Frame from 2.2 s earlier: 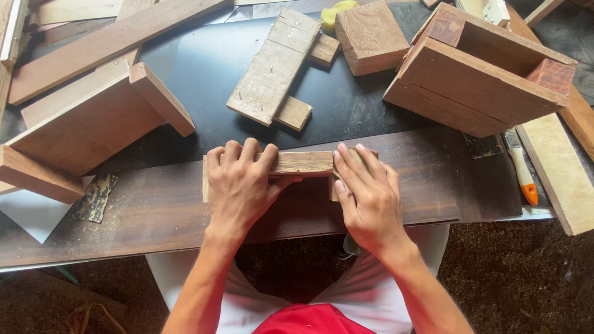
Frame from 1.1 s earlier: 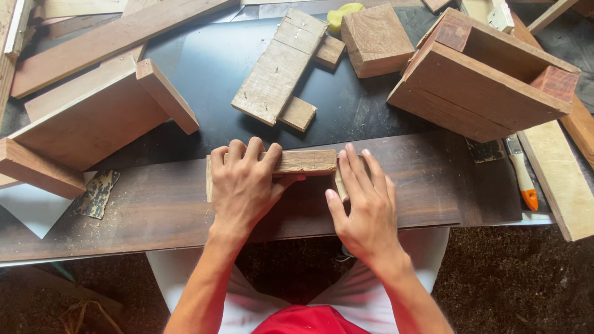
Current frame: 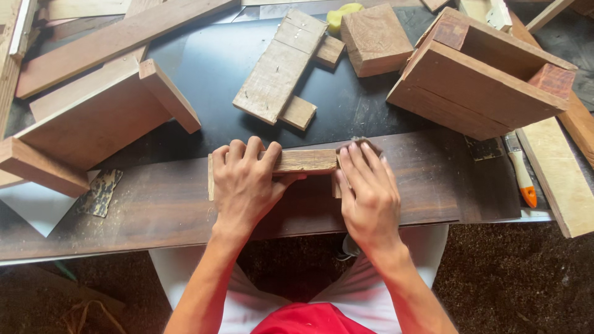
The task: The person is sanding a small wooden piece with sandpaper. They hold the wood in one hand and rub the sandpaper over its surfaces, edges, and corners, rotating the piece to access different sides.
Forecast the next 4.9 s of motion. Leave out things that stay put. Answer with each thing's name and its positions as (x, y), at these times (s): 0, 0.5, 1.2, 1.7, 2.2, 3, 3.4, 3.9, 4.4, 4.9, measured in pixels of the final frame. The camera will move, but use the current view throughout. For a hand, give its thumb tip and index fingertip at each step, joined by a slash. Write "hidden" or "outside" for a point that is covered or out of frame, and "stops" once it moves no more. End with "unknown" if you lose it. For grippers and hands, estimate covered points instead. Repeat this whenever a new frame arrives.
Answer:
folded piece of sandpaper: (359, 155) (359, 155) (353, 161) (364, 179) (359, 167) (352, 160) (361, 184) (368, 205) (375, 226) (384, 185)
right hand: (341, 175)/(343, 152) (335, 176)/(340, 151) (335, 177)/(339, 149) (338, 196)/(340, 167) (338, 185)/(337, 156) (338, 175)/(336, 146) (346, 206)/(340, 174) (365, 229)/(353, 200) (410, 220)/(381, 198) (399, 194)/(387, 164)

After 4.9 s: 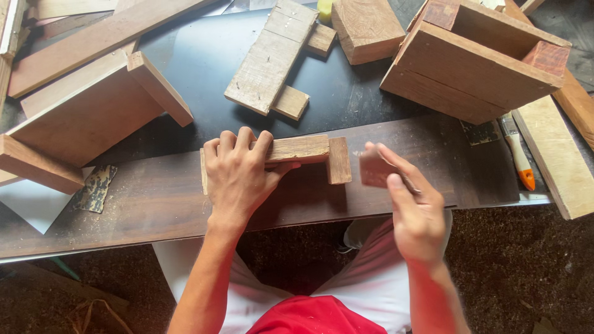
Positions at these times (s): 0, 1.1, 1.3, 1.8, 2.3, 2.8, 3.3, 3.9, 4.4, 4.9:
small wooden piece with two end blocks: (278, 151) (276, 152) (286, 166) (288, 176) (284, 172) (286, 174) (288, 174) (287, 178) stops
folded piece of sandpaper: (378, 170) (348, 172) (362, 171) (360, 143) (295, 178) (298, 173) (294, 166) (290, 169) stops
left hand: (296, 165)/(265, 144) (290, 165)/(267, 147) (294, 162)/(277, 155) (240, 161)/(231, 152) (248, 170)/(238, 174) (244, 169)/(237, 174) (243, 168)/(239, 174) (265, 156)/(267, 144) (282, 148)/(276, 148) (231, 107)/(235, 128)
right hand: (393, 179)/(380, 148) (360, 191)/(349, 173) (370, 191)/(361, 165) (368, 145)/(358, 136) (271, 211)/(263, 185) (257, 222)/(260, 169) (254, 226)/(259, 165) (282, 198)/(281, 185) stops

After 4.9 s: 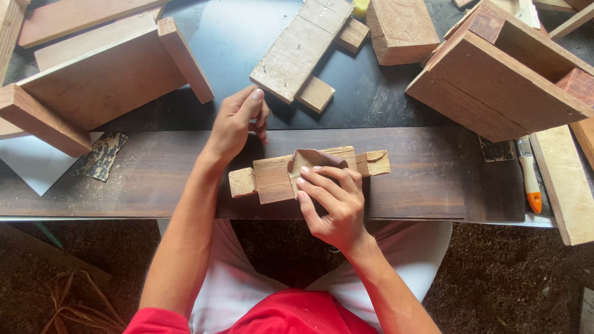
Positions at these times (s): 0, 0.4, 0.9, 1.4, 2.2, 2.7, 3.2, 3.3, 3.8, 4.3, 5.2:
small wooden piece with two end blocks: (306, 173) (304, 174) (314, 168) (327, 160) (344, 156) (342, 158) (346, 154) (345, 160) (344, 158) (342, 159) (348, 164)
folded piece of sandpaper: (313, 165) (310, 166) (319, 160) (305, 168) (316, 163) (316, 167) (318, 163) (316, 169) (316, 166) (317, 167) (331, 150)
left hand: (261, 91)/(260, 113) (238, 110)/(220, 79) (266, 154)/(262, 173) (277, 147)/(274, 160) (304, 176)/(285, 145) (304, 178)/(285, 145) (295, 179)/(285, 146) (296, 180)/(285, 147) (284, 169)/(286, 141) (290, 175)/(288, 147) (300, 185)/(298, 158)
right hand: (301, 191)/(300, 181) (300, 191)/(299, 181) (273, 208)/(292, 157) (286, 205)/(288, 157) (301, 191)/(299, 157) (306, 190)/(300, 164) (317, 184)/(307, 153) (314, 191)/(303, 162) (313, 187)/(304, 160) (314, 187)/(304, 161) (332, 165)/(324, 143)

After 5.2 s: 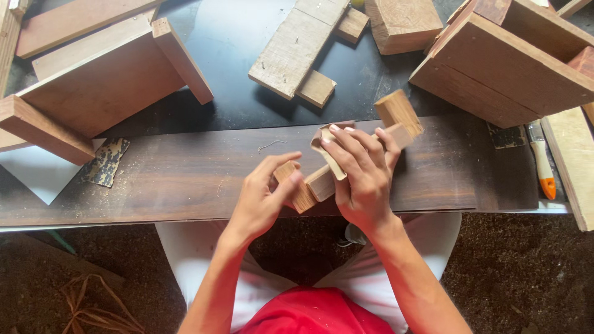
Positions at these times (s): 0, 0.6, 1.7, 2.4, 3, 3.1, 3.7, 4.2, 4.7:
small wooden piece with two end blocks: (351, 160) (362, 152) (301, 190) (279, 152) (282, 152) (288, 141) (294, 134) stops
folded piece of sandpaper: (332, 146) (327, 151) (388, 146) (391, 151) (357, 176) (364, 172) (362, 176) (345, 188) (347, 189)
left hand: (303, 183)/(300, 155) (291, 184)/(275, 139) (337, 187)/(341, 123) (287, 170)/(316, 152) (339, 225)/(331, 152) (341, 220)/(333, 146) (348, 198)/(329, 182) (335, 195)/(324, 187) (336, 198)/(323, 189)
right hand: (334, 161)/(326, 139) (327, 157)/(322, 140) (393, 151)/(386, 132) (388, 158)/(386, 137) (366, 184)/(355, 167) (369, 180)/(361, 163) (364, 187)/(348, 180) (349, 194)/(332, 190) (349, 198)/(329, 192)

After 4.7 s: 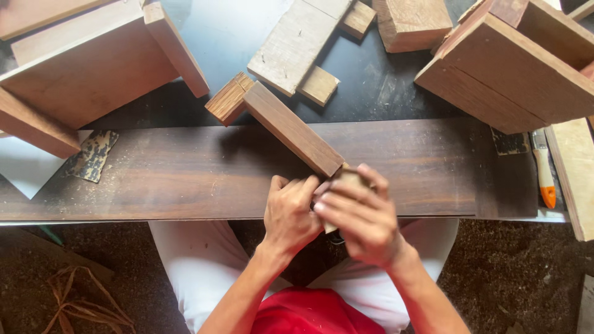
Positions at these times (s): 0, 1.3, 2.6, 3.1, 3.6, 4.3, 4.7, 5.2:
folded piece of sandpaper: (343, 192) (337, 198) (352, 185) (336, 201) (347, 187) (348, 195) (339, 197) (354, 183)
right hand: (344, 202)/(324, 195) (343, 210)/(326, 207) (344, 203)/(330, 197) (343, 209)/(325, 202) (338, 204)/(327, 196) (352, 210)/(333, 200) (347, 208)/(328, 199) (354, 205)/(334, 195)

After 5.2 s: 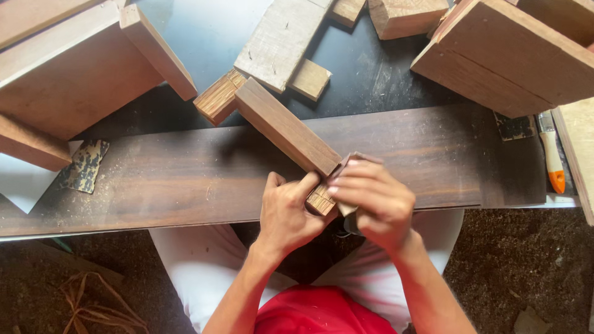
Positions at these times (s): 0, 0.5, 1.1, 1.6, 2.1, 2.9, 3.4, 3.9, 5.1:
folded piece of sandpaper: (351, 181) (335, 203) (341, 200) (332, 208) (346, 189) (344, 196) (325, 217) (346, 195) (341, 201)
left hand: (333, 209)/(317, 192) (328, 205)/(324, 183) (333, 208)/(319, 192) (330, 208)/(323, 185) (329, 207)/(321, 188) (329, 206)/(320, 190) (327, 208)/(317, 191) (328, 206)/(322, 185) (321, 206)/(322, 185)
right hand: (352, 203)/(331, 194) (340, 215)/(320, 210) (342, 210)/(323, 209) (341, 221)/(318, 220) (345, 211)/(325, 206) (352, 202)/(334, 196) (336, 234)/(314, 227) (346, 197)/(338, 192) (353, 209)/(332, 199)

